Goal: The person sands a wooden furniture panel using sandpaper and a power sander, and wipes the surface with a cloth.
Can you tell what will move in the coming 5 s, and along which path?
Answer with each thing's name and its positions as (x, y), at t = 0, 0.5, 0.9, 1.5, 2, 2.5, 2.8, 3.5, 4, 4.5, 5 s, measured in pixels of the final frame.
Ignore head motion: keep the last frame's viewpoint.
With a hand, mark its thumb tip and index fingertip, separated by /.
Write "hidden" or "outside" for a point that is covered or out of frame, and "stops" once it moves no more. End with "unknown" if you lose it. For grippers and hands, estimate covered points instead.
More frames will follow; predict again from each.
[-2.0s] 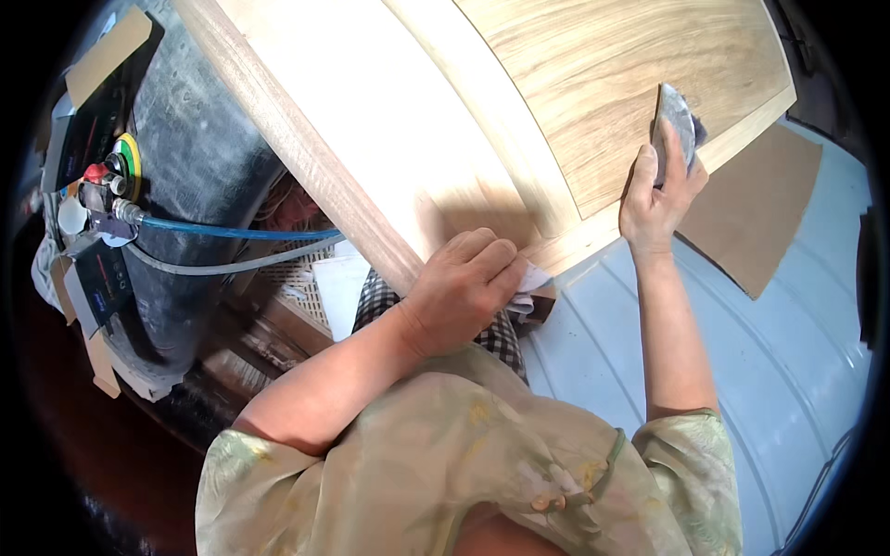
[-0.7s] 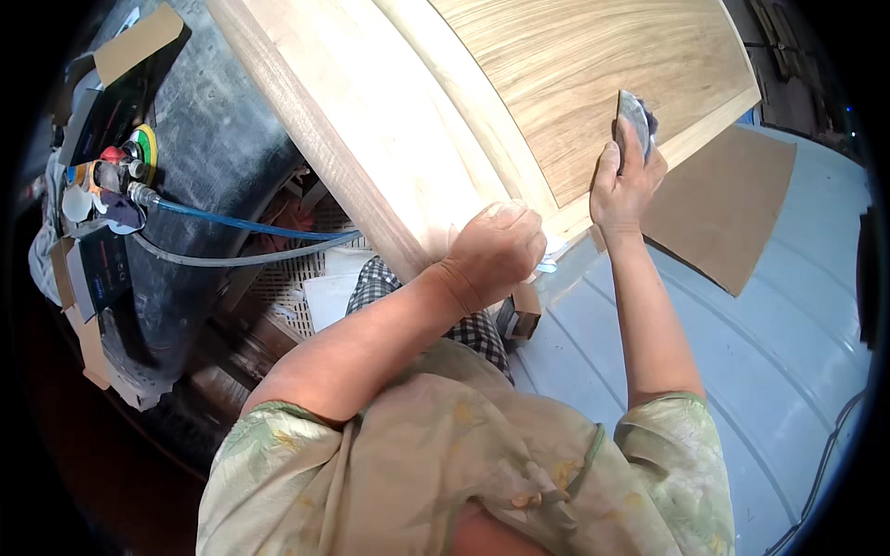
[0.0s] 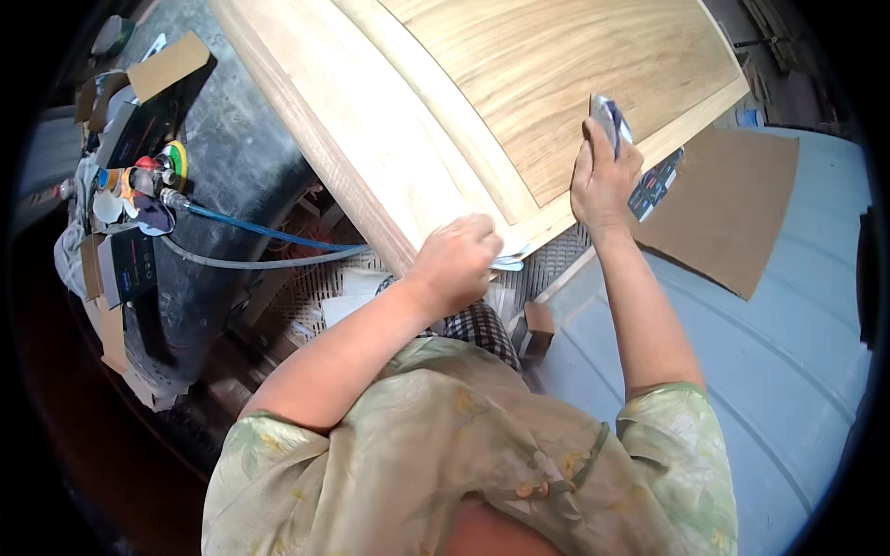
purple cloth pad with sanding disc: (609, 122) (622, 125) (612, 115) (638, 225) (591, 259) (617, 88) (537, 39) (491, 43) stops
folded light blue sandpaper disc: (509, 256) (541, 264) (527, 253) (338, 219) (367, 246) (377, 209) (231, 128) (176, 150) (142, 138) (111, 126) (98, 142)
black cardboard box of sanding discs with open flap: (142, 114) (142, 114) (142, 114) (142, 114) (142, 114) (142, 114) (142, 114) (158, 102) (183, 96) (135, 100) (143, 109)
left hand: (489, 261)/(495, 249) (510, 274)/(519, 252) (497, 269)/(504, 253) (338, 225)/(346, 210) (353, 259)/(369, 230) (367, 225)/(378, 207) (230, 141)/(217, 117) (172, 145)/(172, 139) (179, 149)/(182, 147) (115, 138)/(111, 132) (112, 163)/(114, 134)
right hand: (583, 149)/(586, 122) (596, 151)/(600, 124) (589, 140)/(593, 117) (611, 253)/(625, 233) (544, 238)/(571, 256) (587, 128)/(589, 85) (536, 95)/(527, 69) (204, 24)/(202, 15) (170, 94)/(181, 85) (116, 62)/(121, 45) (80, 150)/(86, 137)

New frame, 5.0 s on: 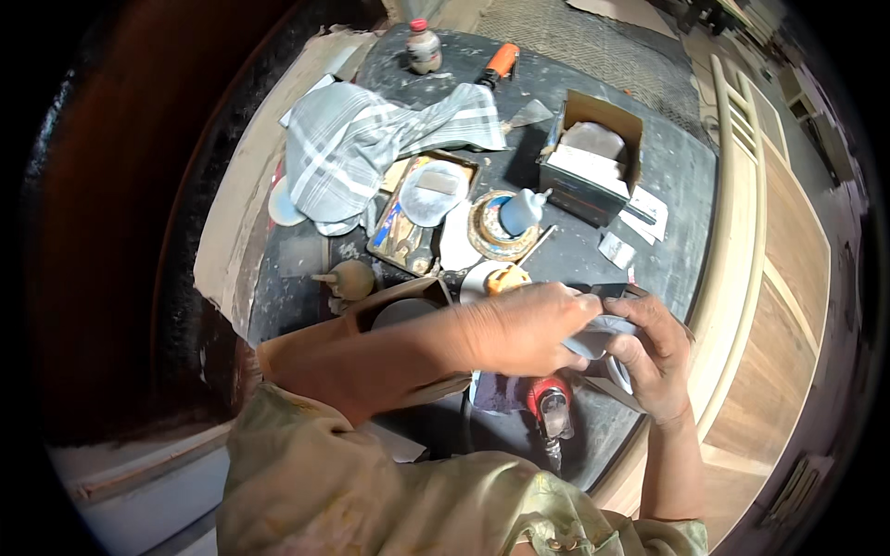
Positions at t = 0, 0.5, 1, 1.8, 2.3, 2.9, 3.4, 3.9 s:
folded light blue sandpaper disc: (598, 335) (604, 490) outside (632, 543) (632, 544) (632, 542) (629, 541) (621, 542)
small gray sandpaper strip: (437, 181) (468, 174) (509, 166) outside outside outside outside (543, 555)
left hand: (563, 360)/(589, 314) (377, 160)/(385, 145) (489, 189)/(497, 164) outside outside outside outside (546, 554)/(551, 549)
right hand: (606, 342)/(611, 306) (630, 483)/(617, 480) outside (640, 545)/(641, 542) (641, 547)/(639, 547) (643, 545)/(639, 544) (640, 543)/(638, 541) (633, 540)/(632, 539)

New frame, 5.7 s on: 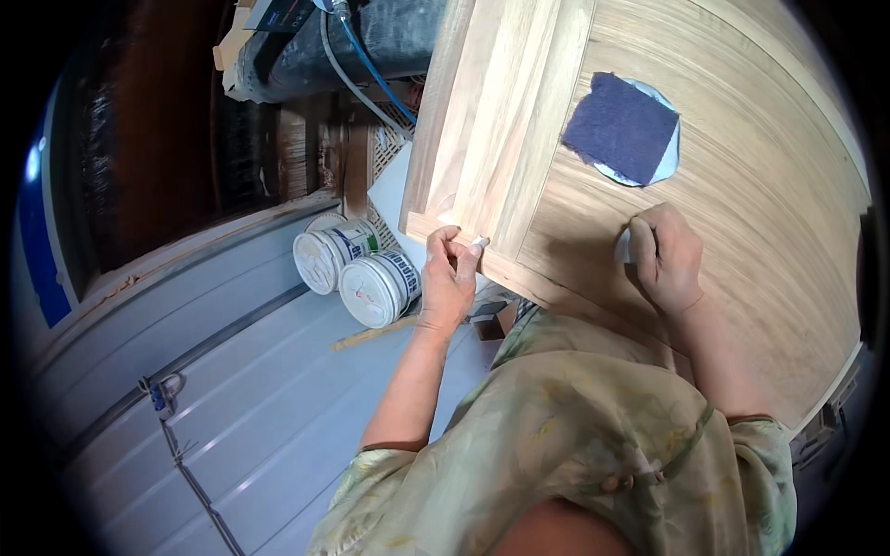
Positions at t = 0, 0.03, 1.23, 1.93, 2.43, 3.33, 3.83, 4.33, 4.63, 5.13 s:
folded light blue sandpaper disc: (623, 246) (624, 246) (623, 245) (625, 243) (625, 246) (632, 245) (625, 280) (549, 281) (551, 285) (502, 256)
small gray sandpaper strip: (477, 243) (477, 243) hidden hidden hidden hidden (398, 211) hidden hidden hidden
left hand: (469, 243)/(463, 240) (470, 242)/(463, 239) (479, 249)/(471, 251) (473, 234)/(470, 237) (448, 223)/(445, 223) (431, 213)/(428, 218) (410, 208)/(398, 197) (461, 261)/(464, 250) (473, 269)/(478, 257) (402, 128)/(407, 116)
right hand: (638, 220)/(640, 225) (638, 221)/(640, 225) (630, 226)/(637, 225) (636, 218)/(641, 224) (639, 220)/(640, 226) (644, 217)/(647, 220) (612, 291)/(622, 243) (551, 292)/(553, 281) (560, 311)/(557, 280) (492, 277)/(506, 262)

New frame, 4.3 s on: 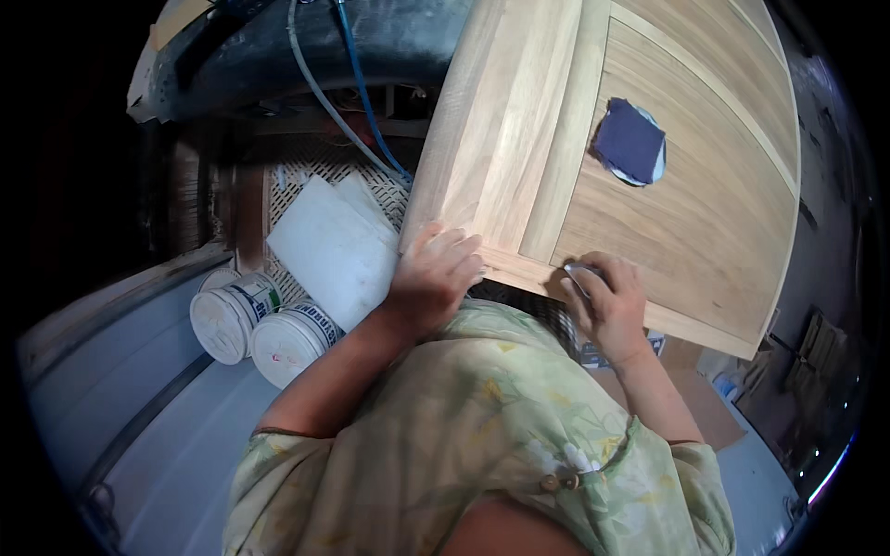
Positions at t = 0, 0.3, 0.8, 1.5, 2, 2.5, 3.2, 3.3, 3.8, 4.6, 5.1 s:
folded light blue sandpaper disc: (574, 277) (567, 283) (525, 263) (489, 253) (467, 245) (498, 252) (485, 253) (463, 251) (548, 261) (532, 251) (532, 264)
left hand: (474, 277)/(477, 265) (487, 285)/(492, 270) (415, 127)/(423, 114) (441, 22)/(442, 16) (445, 27)/(445, 21) (444, 28)/(445, 21) (448, 28)/(453, 20) (446, 28)/(451, 20) (437, 8)/(441, 0) (439, 14)/(444, 7) (439, 6)/outside
right hand: (576, 287)/(581, 275) (578, 306)/(576, 276) (519, 286)/(532, 268) (486, 280)/(486, 253) (475, 276)/(476, 251) (480, 280)/(485, 252) (485, 282)/(487, 253) (476, 281)/(477, 250) (537, 287)/(541, 255) (531, 270)/(526, 246) (524, 275)/(529, 259)

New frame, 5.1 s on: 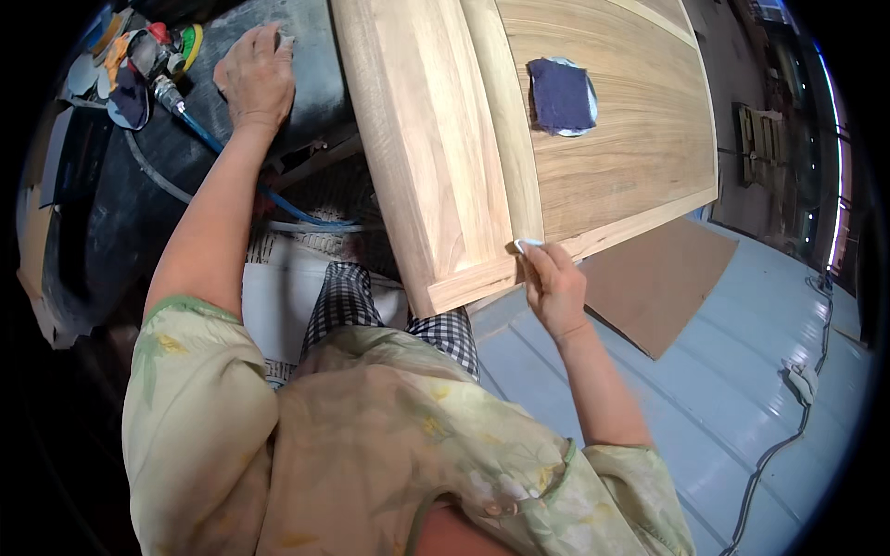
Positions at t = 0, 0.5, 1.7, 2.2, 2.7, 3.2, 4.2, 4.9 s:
folded light blue sandpaper disc: (527, 245) (505, 281) (449, 215) (493, 221) (491, 238) (457, 206) (452, 199) (475, 231)
small gray sandpaper strip: (285, 42) (268, 65) stops
left hand: (284, 41)/(274, 21) (488, 273)/(489, 245) (472, 214)/(489, 214) (473, 204)/(500, 214) (484, 224)/(499, 227) (479, 202)/(474, 205) (473, 208)/(455, 211) (467, 217)/(503, 238)
right hand: (526, 258)/(523, 243) (535, 265)/(523, 251) (472, 243)/(476, 230) (490, 270)/(502, 276) (483, 261)/(510, 271) (467, 233)/(484, 236) (440, 234)/(456, 226) (457, 261)/(489, 266)

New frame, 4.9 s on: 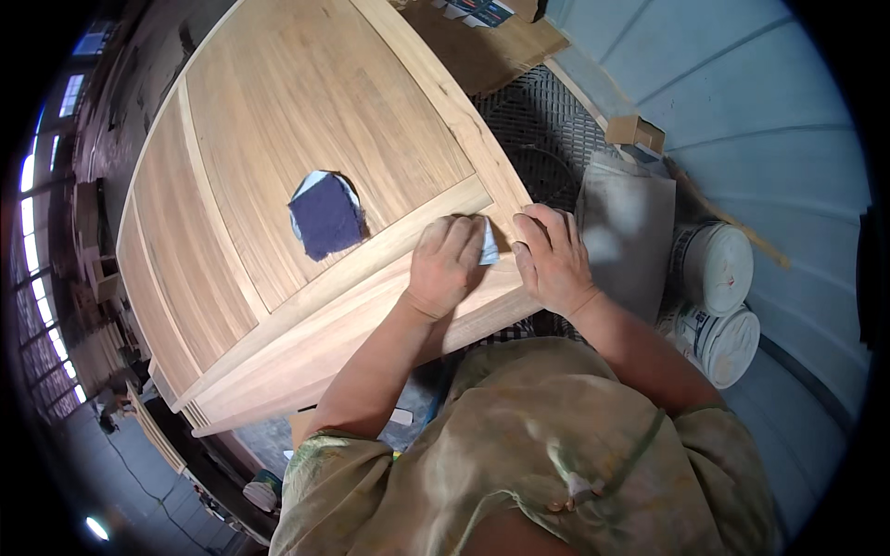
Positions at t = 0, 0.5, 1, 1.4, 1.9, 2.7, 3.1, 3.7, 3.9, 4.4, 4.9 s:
folded light blue sandpaper disc: (487, 243) (500, 241) (500, 241) (498, 226) (522, 259) (491, 276) (524, 260) (513, 234) (484, 259) (505, 232) (522, 219)
left hand: (477, 250)/(486, 214) (486, 244)/(489, 222) (482, 250)/(487, 225) (493, 243)/(492, 221) (513, 273)/(509, 255) (495, 286)/(495, 264) (506, 282)/(513, 259) (493, 238)/(493, 216) (474, 253)/(475, 230) (484, 236)/(491, 209) (493, 228)/(485, 211)
right hand: (521, 248)/(519, 218) (528, 246)/(521, 217) (531, 243)/(522, 217) (536, 236)/(526, 212) (548, 222)/(549, 198) (551, 220)/(553, 203) (551, 219)/(551, 205) (553, 219)/(549, 212) (554, 222)/(550, 217) (550, 221)/(548, 214) (528, 212)/(530, 204)

